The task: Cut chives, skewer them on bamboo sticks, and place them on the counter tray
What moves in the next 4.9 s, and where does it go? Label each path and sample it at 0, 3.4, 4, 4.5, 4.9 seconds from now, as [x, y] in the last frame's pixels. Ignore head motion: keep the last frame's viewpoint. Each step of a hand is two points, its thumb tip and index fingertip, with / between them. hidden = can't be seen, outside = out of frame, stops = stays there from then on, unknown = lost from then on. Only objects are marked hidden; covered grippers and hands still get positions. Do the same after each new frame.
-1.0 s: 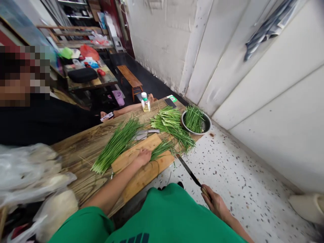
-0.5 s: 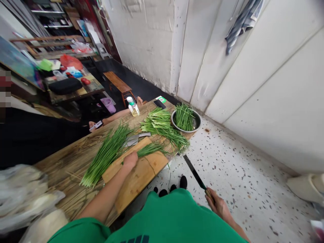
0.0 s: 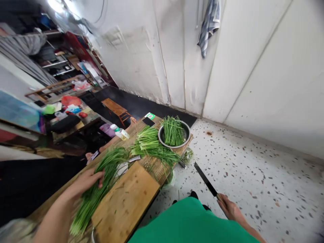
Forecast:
dark cleaver with wooden handle: [205, 179] [164, 219] [159, 193] [156, 193] [140, 192]
bamboo skewer of chives: [92, 199] [26, 211] outside outside [103, 228]
left hand: [106, 173]/[103, 177] outside outside unknown
right hand: [219, 202]/[217, 196] outside/[181, 234] [177, 218]/[176, 205] [171, 218]/[172, 208] [152, 214]/[154, 206]

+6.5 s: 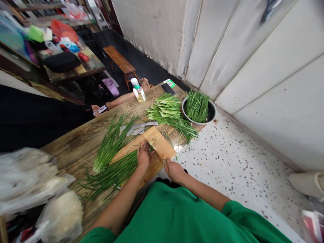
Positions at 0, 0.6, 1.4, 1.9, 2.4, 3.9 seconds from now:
dark cleaver with wooden handle: [156, 153] [166, 142] [170, 148] [191, 144] [185, 153] [142, 158]
bamboo skewer of chives: [117, 172] [120, 172] [119, 177] [175, 142] [146, 154] [142, 154]
left hand: [153, 150]/[150, 144] [155, 152]/[150, 149] [107, 190]/[98, 184] [152, 160]/[154, 157] [129, 179]/[133, 176] [141, 161]/[134, 153]
right hand: [165, 167]/[166, 164] [176, 157]/[177, 154] [183, 161]/[181, 157] [206, 168]/[201, 161] [202, 179]/[199, 171] [154, 175]/[156, 172]

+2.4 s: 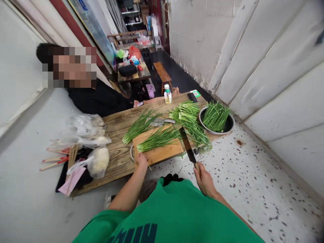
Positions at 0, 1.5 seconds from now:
dark cleaver with wooden handle: [188, 145] [155, 140]
left hand: [142, 150]/[145, 150] [154, 144]/[151, 136]
right hand: [195, 169]/[195, 165] [159, 154]/[161, 153]

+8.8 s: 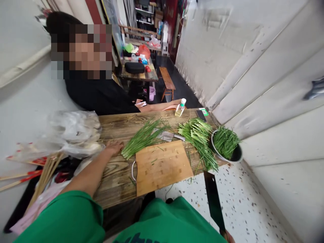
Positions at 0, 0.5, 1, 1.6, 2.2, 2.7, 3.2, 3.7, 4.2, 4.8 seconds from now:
dark cleaver with wooden handle: hidden [211, 185] [213, 182] [194, 165] [183, 160] [183, 161] [182, 159] [192, 160] stops
bamboo skewer of chives: [142, 138] [142, 139] [116, 182] [155, 166] [144, 168] [143, 169] [142, 169] [152, 165] [156, 164] [165, 162]
left hand: [120, 151]/[122, 150] [119, 142]/[117, 139] [126, 153]/[122, 148] [175, 151]/[175, 149] [174, 160]/[172, 154] [174, 160]/[172, 154] [174, 161]/[172, 154] [172, 151]/[174, 150] unknown

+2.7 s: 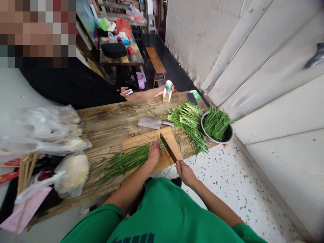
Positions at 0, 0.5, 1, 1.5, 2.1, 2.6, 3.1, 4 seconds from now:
dark cleaver with wooden handle: [168, 148] [168, 146] [179, 147] [180, 149] [180, 150] [206, 163] [188, 155] [153, 151]
bamboo skewer of chives: [131, 160] [129, 160] [139, 156] [138, 155] [136, 154] [172, 136] [154, 149] [155, 145]
left hand: [162, 148]/[160, 143] [161, 149]/[160, 143] [158, 140]/[161, 139] unknown
right hand: [177, 166]/[178, 165] [176, 164]/[177, 163] [186, 166]/[186, 166] [186, 167]/[186, 166] [187, 167]/[187, 165] [207, 180]/[204, 176] [195, 183]/[195, 176] [162, 169]/[163, 167]

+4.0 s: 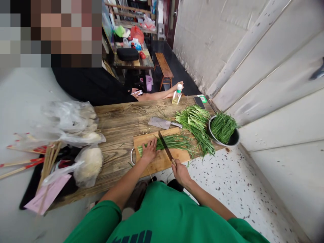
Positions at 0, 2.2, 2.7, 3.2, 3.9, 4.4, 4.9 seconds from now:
dark cleaver with wooden handle: [166, 146] [188, 155] [180, 153] [168, 138] [176, 134] stops
bamboo skewer of chives: [165, 143] [149, 148] [147, 147] [143, 146] [156, 133] [174, 130] [173, 131]
left hand: [159, 149]/[156, 139] [141, 158]/[140, 162] [136, 154]/[137, 155] [133, 151]/[134, 155] [153, 140]/[147, 139] [172, 136]/[167, 140] [172, 135]/[168, 141]
right hand: [173, 164]/[173, 163] [193, 177]/[191, 174] [187, 174]/[188, 167] [172, 157]/[174, 150] [204, 112]/[207, 113] [195, 114]/[198, 120] [191, 119]/[191, 122]

